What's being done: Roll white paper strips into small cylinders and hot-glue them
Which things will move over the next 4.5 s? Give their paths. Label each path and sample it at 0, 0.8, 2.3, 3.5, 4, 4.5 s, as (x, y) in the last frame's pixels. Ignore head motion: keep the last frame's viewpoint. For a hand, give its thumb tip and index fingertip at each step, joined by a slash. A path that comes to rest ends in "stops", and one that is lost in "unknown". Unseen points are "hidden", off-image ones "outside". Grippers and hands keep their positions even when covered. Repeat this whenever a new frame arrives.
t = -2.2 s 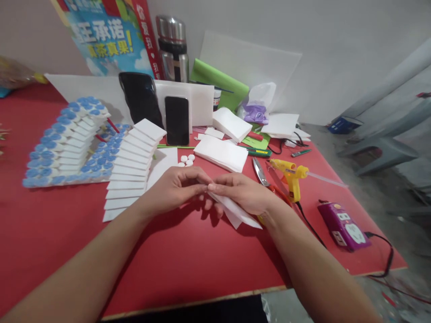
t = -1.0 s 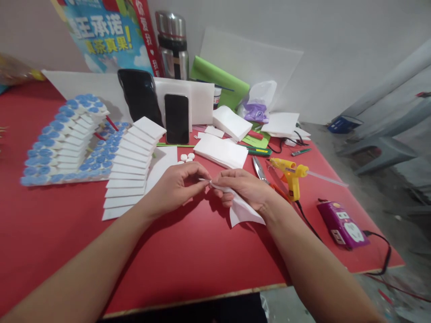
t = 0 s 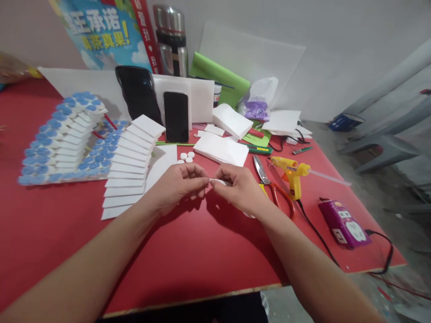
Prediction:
white tissue paper strip: (220, 183) (236, 202) (239, 212) (232, 204) stops
left hand: (212, 180)/(206, 181) (209, 184)/(207, 189) (207, 180)/(209, 185) (212, 179)/(218, 180) (213, 173)/(215, 174) (210, 175)/(212, 179)
right hand: (212, 184)/(220, 188) (213, 187)/(220, 186) (213, 184)/(217, 184) (213, 172)/(217, 177) stops

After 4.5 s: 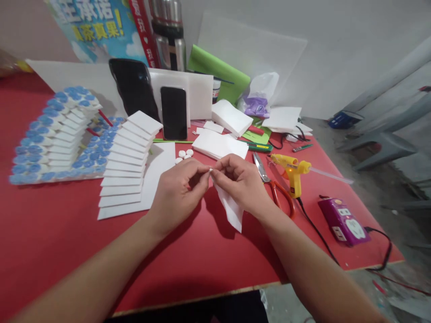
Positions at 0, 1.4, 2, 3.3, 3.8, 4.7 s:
white tissue paper strip: (229, 203) (229, 198) (232, 208) (235, 200) (235, 202) (211, 170)

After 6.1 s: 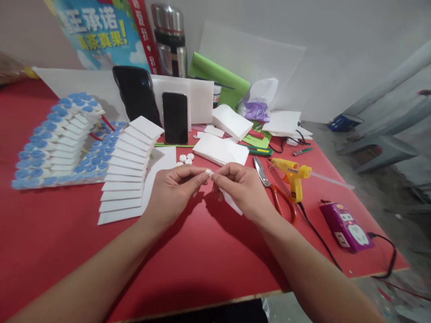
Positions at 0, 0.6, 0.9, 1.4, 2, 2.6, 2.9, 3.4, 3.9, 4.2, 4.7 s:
white tissue paper strip: (228, 197) (217, 173) (212, 177) (221, 179) (235, 199) (226, 188) (216, 180) (220, 181) (219, 181) (230, 199) (227, 195)
left hand: (209, 175)/(209, 177) (208, 180)/(218, 175) (212, 178)/(214, 181) (210, 176)/(213, 179) (210, 178)/(213, 180) (211, 176)/(212, 178) (208, 175)/(211, 177) (208, 178)/(215, 179) (209, 174)/(215, 178) (209, 177)/(213, 183) (208, 176)/(212, 182)
right hand: (210, 176)/(215, 184) (213, 174)/(215, 182) (213, 177)/(214, 185) (213, 179)/(219, 183) (220, 165)/(208, 186) (213, 176)/(207, 179) (212, 179)/(216, 195) (215, 177)/(214, 192) (214, 174)/(211, 188) (224, 165)/(207, 182) (212, 176)/(208, 184)

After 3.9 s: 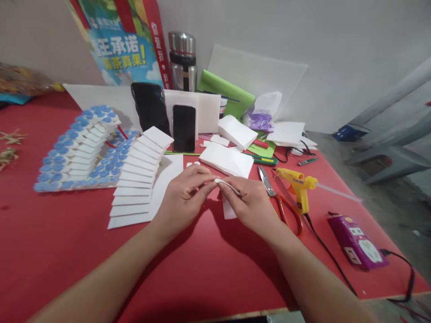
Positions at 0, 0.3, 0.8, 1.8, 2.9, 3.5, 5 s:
white tissue paper strip: (226, 190) (236, 208) (234, 204) (216, 189) (219, 198) (222, 186) (229, 197)
left hand: (217, 183)/(222, 187) (216, 186)/(220, 191) (215, 184)/(219, 191) (218, 190)/(213, 193) (223, 203)/(210, 198) (218, 184)/(220, 197) (218, 184)/(220, 198)
right hand: (221, 183)/(218, 196) (231, 174)/(214, 191) (220, 185)/(215, 192) (217, 192)/(216, 199) (219, 197)/(220, 205) (217, 185)/(222, 190) (222, 176)/(214, 186)

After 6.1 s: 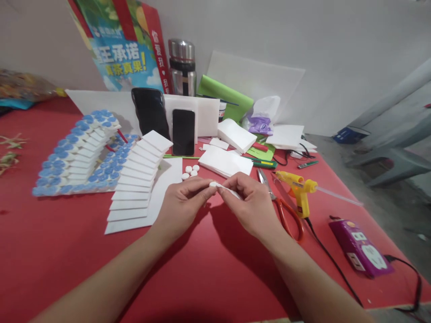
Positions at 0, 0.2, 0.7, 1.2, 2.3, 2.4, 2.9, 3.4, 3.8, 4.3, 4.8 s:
white tissue paper strip: (218, 187) (223, 192) (215, 186) (214, 194) (223, 189) (225, 192) (218, 190) (217, 199) (217, 196) (227, 196) (225, 197)
left hand: (216, 187)/(218, 192) (214, 186)/(218, 191) (218, 189)/(219, 193) (221, 200)/(217, 194) (217, 186)/(217, 184) (217, 186)/(216, 183) (221, 193)/(215, 191) (220, 202)/(214, 199) (223, 203)/(221, 201) (218, 188)/(223, 190) (218, 189)/(225, 188)
right hand: (218, 188)/(224, 195) (216, 187)/(218, 191) (220, 189)/(223, 195) (219, 196)/(216, 200) (219, 190)/(224, 183) (219, 191)/(225, 182) (219, 195)/(221, 201) (220, 201)/(221, 209) (221, 198)/(224, 204) (230, 175)/(222, 187) (225, 186)/(216, 195)

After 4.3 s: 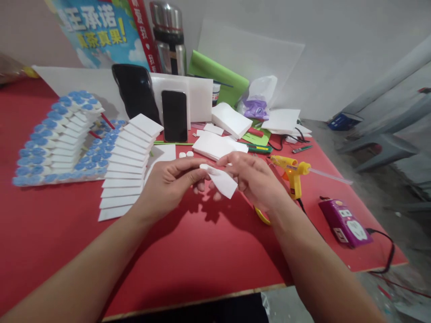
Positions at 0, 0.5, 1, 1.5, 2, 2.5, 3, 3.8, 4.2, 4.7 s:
white tissue paper strip: (220, 179) (218, 180) (211, 171) (209, 172) (209, 172) (214, 176) (211, 169) (210, 170) (206, 177) (211, 170)
left hand: (210, 171)/(216, 173) (210, 172)/(217, 172) (209, 172)/(215, 170) (213, 175)/(211, 173) (210, 177)/(208, 173) (210, 176)/(210, 170) (210, 173)/(207, 169) (212, 174)/(208, 172) (217, 185)/(203, 179) (215, 176)/(217, 176)
right hand: (222, 157)/(215, 171) (218, 168)/(209, 179) (212, 175)/(204, 174) (214, 176)/(209, 179) (213, 171)/(208, 176) (214, 171)/(209, 177) (209, 175)/(210, 174) (211, 174)/(214, 177) (210, 180)/(207, 183) (209, 174)/(211, 177)

